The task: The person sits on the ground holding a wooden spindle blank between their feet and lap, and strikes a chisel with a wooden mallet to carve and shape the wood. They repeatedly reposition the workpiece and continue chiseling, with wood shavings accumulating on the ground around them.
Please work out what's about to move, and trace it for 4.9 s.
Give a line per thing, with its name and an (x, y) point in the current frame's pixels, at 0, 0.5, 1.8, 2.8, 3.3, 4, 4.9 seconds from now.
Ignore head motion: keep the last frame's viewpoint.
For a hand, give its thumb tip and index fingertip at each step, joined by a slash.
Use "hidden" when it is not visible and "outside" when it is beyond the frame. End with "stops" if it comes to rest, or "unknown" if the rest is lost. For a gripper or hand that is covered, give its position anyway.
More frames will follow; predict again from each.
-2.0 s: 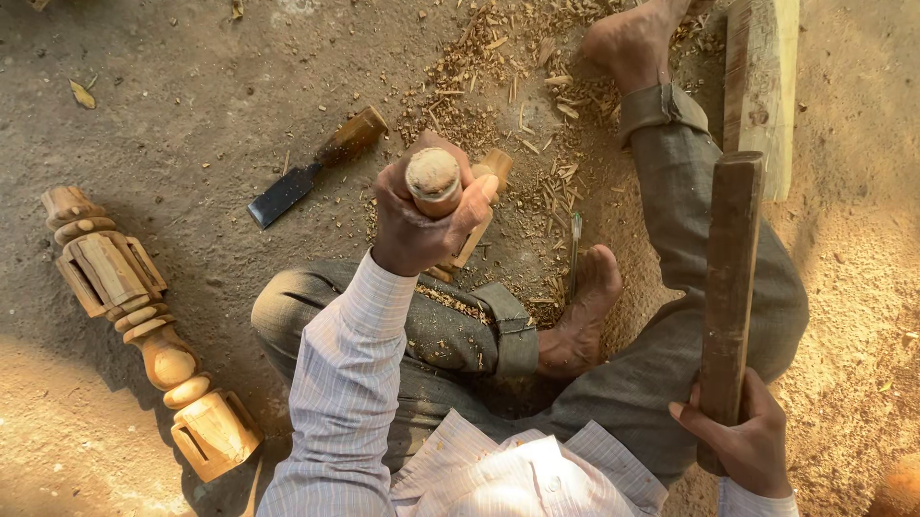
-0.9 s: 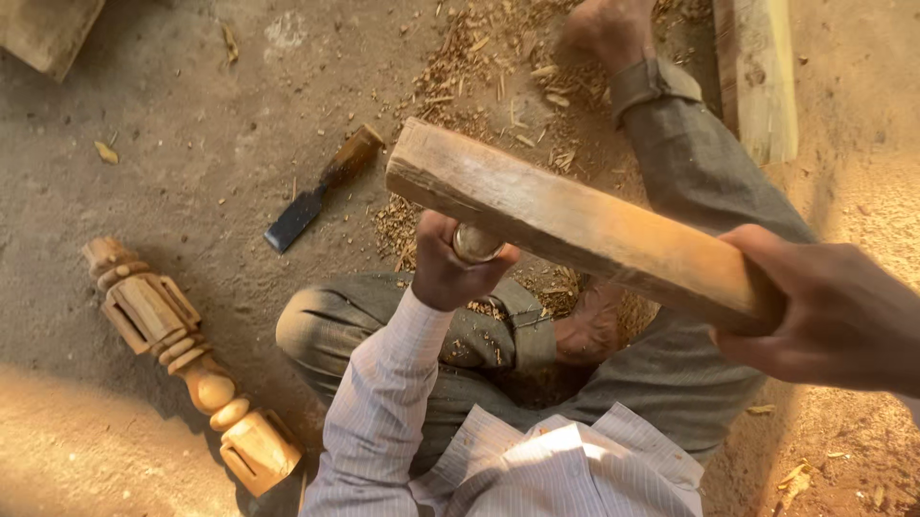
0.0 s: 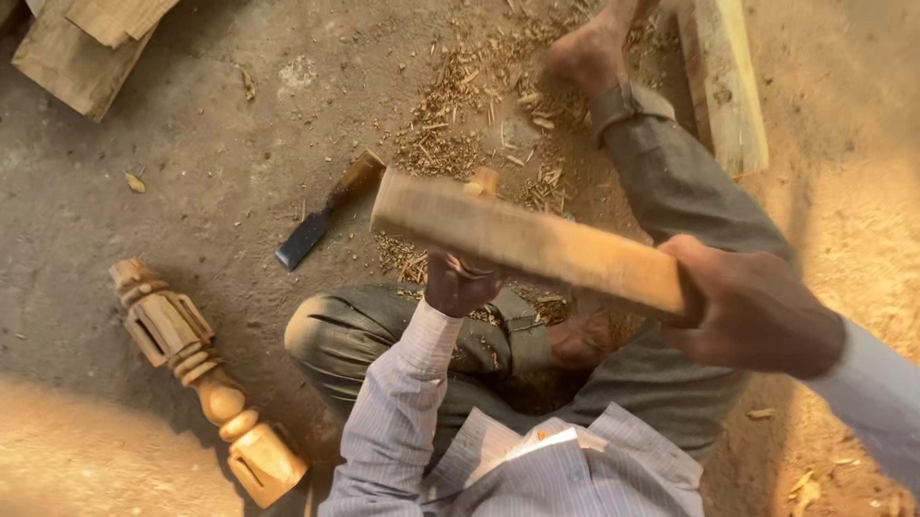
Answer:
wooden block mallet: (535, 247) (534, 248) (670, 237) (677, 231) (602, 199) (887, 273) outside
chisel with round metal-ringed wooden handle: (469, 267) (461, 263) (470, 226) (499, 242) (505, 228) (506, 227) (503, 220)
left hand: (513, 240)/(492, 212) (520, 234)/(490, 213) (501, 226)/(484, 206) (527, 261)/(514, 235) (531, 245)/(519, 215) (522, 242)/(512, 227) (524, 244)/(518, 229)
right hand: (670, 332)/(666, 274) (666, 342)/(668, 276) (674, 356)/(690, 322) (676, 365)/(685, 318) (711, 324)/(704, 262) (713, 313)/(710, 254) (723, 301)/(724, 239)

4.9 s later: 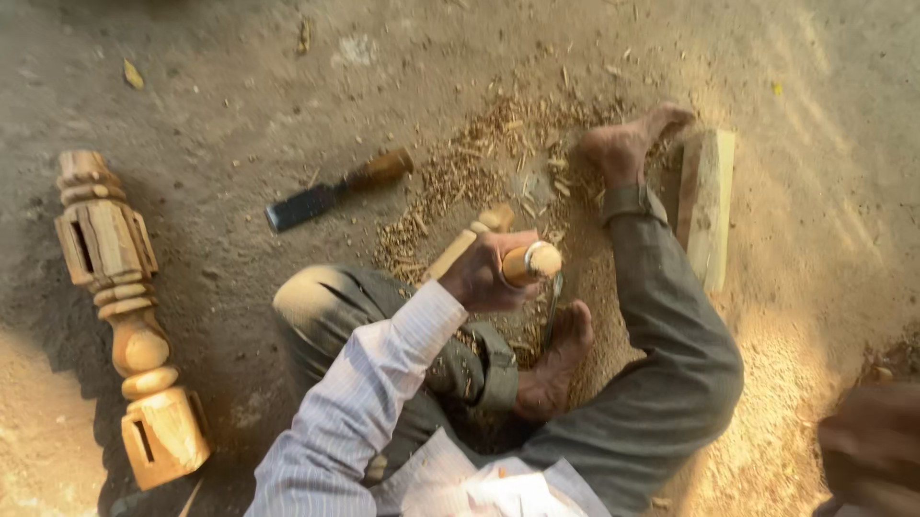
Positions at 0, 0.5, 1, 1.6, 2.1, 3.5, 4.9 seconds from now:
wooden block mallet: (880, 438) (882, 396) (875, 402) (657, 343) (666, 340) (647, 340) (606, 231)
chisel with round metal-ringed wooden handle: (526, 264) (524, 258) (525, 262) (535, 236) (486, 224) (474, 240) (435, 261)
left hand: (536, 292)/(539, 277) (538, 283)/(539, 273) (540, 277)/(542, 263) (546, 250)/(542, 228) (530, 220)/(509, 197) (516, 228)/(504, 223) (469, 248)/(453, 238)
right hand: (697, 395)/(711, 343) (723, 405)/(737, 346) (685, 382)/(702, 357) (629, 437)/(648, 420) (625, 433)/(644, 407) (616, 437)/(634, 418) (659, 383)/(672, 321)

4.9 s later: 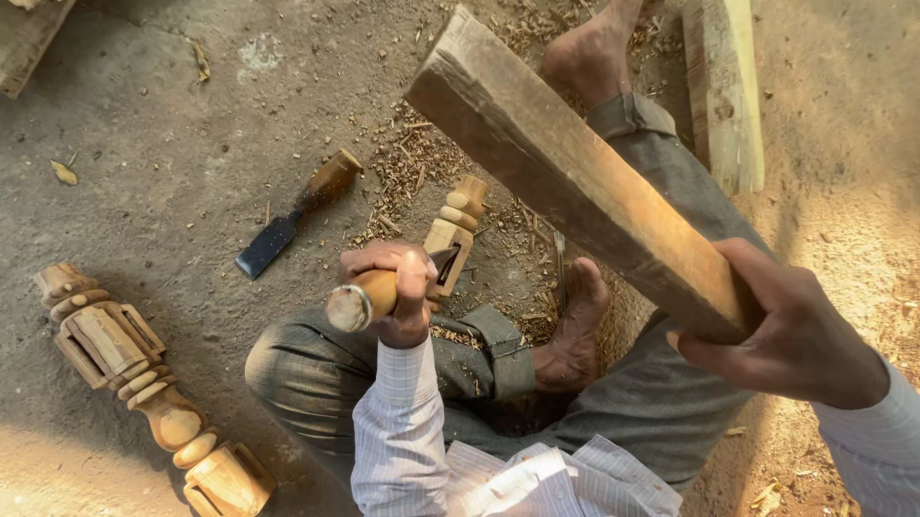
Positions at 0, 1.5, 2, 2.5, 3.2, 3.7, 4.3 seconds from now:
wooden block mallet: (582, 180) (515, 225) (497, 233) (498, 237) (492, 246) (432, 346) (385, 311)
chisel with round metal-ringed wooden handle: (377, 294) (385, 351) (393, 358) (379, 352) (386, 344) (451, 272) hidden
left hand: (411, 266)/(391, 260) (434, 322)/(404, 319) (441, 327)/(416, 327) (432, 323)/(406, 319) (441, 316)/(413, 314) (455, 293)/(432, 287) (481, 275)/(459, 265)
right hand: (681, 348)/(686, 267) (657, 377)/(638, 289) (657, 378)/(638, 290) (650, 379)/(631, 296) (645, 375)/(623, 294) (585, 402)/(603, 306) (633, 401)/(646, 294)

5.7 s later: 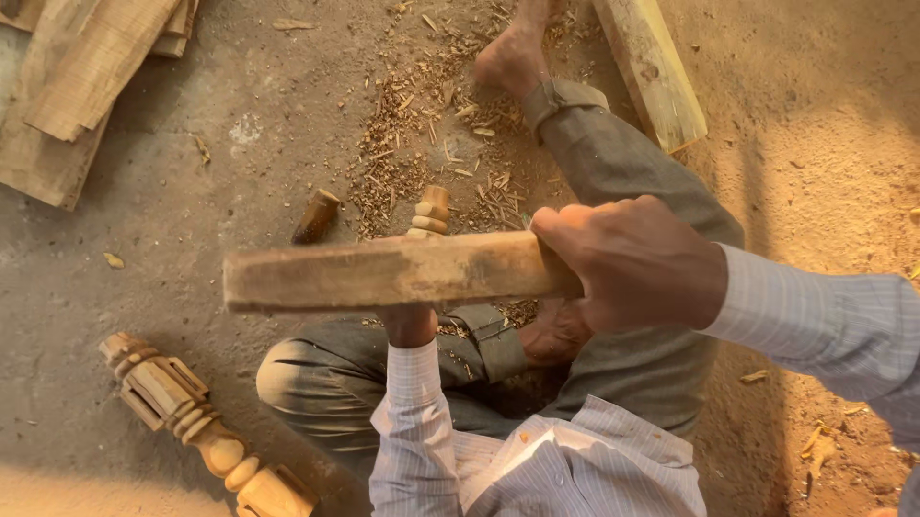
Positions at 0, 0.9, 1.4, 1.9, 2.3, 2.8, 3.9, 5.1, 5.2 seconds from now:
wooden block mallet: (400, 271) (416, 265) (481, 195) (461, 231) (786, 72) (486, 138) (516, 134) (530, 175) (431, 246)
chisel with round metal-ringed wooden handle: hidden hidden (415, 234) (425, 232) (433, 230) (421, 226) (425, 234) (415, 245) (416, 244)
left hand: (409, 249)/(393, 223) (428, 245)/(413, 223) (448, 214)/(439, 210) (463, 234)/(445, 216) (460, 212)/(444, 219) (450, 217)/(435, 219) (453, 221)/(436, 217) (446, 213)/(428, 211) (448, 215)/(419, 205)
right hand: (569, 288)/(556, 237) (579, 285)/(561, 237) (614, 288)/(600, 230) (602, 284)/(586, 230) (639, 264)/(652, 223) (614, 273)/(609, 199) (597, 281)/(581, 200) (573, 290)/(568, 223) (588, 287)/(575, 237)

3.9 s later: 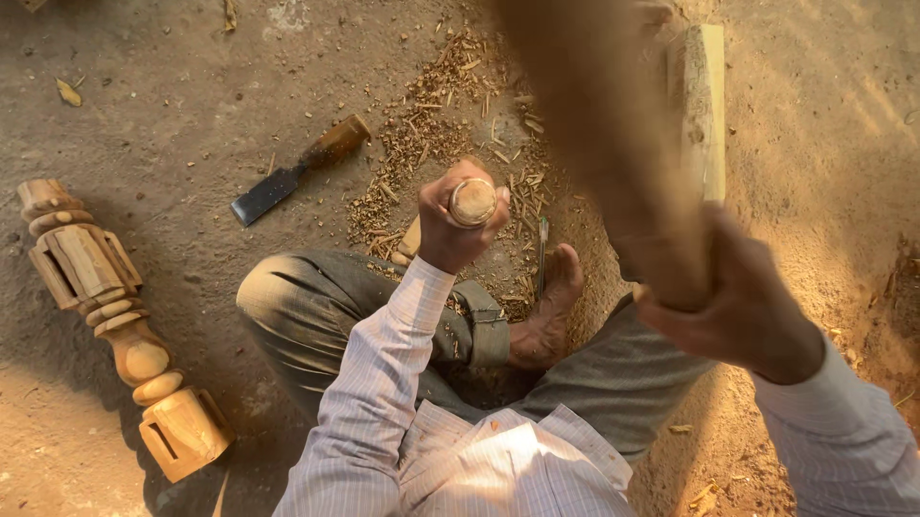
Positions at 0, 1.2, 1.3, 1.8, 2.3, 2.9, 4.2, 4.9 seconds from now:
wooden block mallet: (618, 144) (620, 187) (483, 218) (475, 229) (583, 201) (883, 273) (614, 198) (638, 250)
chisel with round metal-ringed wooden handle: (470, 204) (459, 212) (461, 210) (470, 203) (481, 195) (491, 192) (462, 222) (527, 82)
left hand: (501, 202)/(489, 191) (501, 192)/(485, 183) (504, 194)/(482, 173) (511, 197)/(491, 192) (519, 198)/(504, 180) (522, 208)/(510, 179) (511, 205)/(497, 194) (549, 97)/(535, 89)
right hand: (639, 305)/(653, 228) (616, 307)/(638, 244) (617, 309)/(627, 259) (613, 308)/(626, 263) (638, 271)/(644, 240) (759, 311)/(800, 221) (644, 327)/(654, 278) (630, 354)/(650, 328)

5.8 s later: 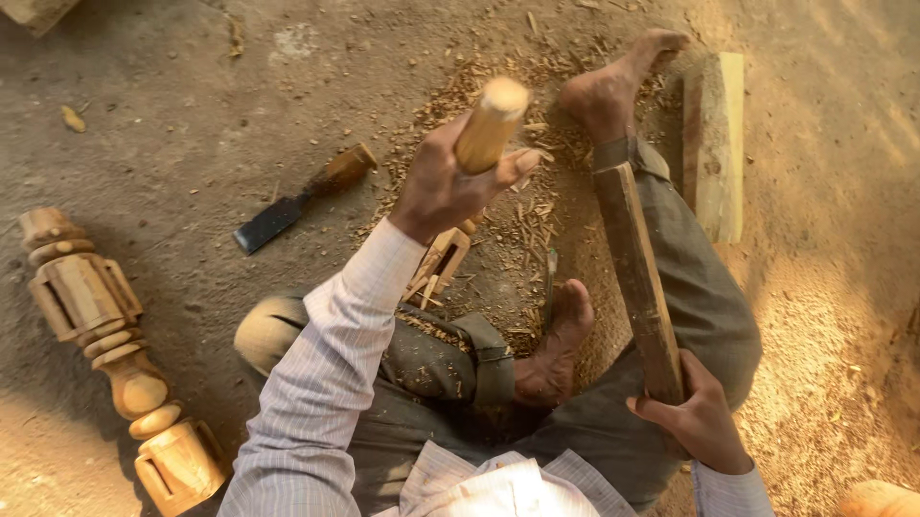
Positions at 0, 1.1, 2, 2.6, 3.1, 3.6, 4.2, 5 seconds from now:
wooden block mallet: (641, 294) (642, 297) (687, 261) (833, 410) (578, 254) (634, 301) stops
chisel with round metal-ringed wooden handle: (486, 132) (519, 255) (523, 260) (515, 246) (502, 248) (521, 193) (530, 109) (459, 164)
left hand: (531, 163)/(513, 139) (544, 278)/(536, 247) (541, 279)/(544, 245) (533, 271)/(540, 235) (529, 285)/(532, 244) (541, 209)/(539, 183) (534, 119)/(546, 95) (509, 176)/(479, 142)
right hand: (634, 402)/(653, 374) (630, 405)/(651, 377) (669, 418)/(699, 381) (652, 368)/(665, 377) (648, 380)/(665, 327) (631, 412)/(648, 374) (624, 409)/(642, 374) (625, 406)/(643, 373)

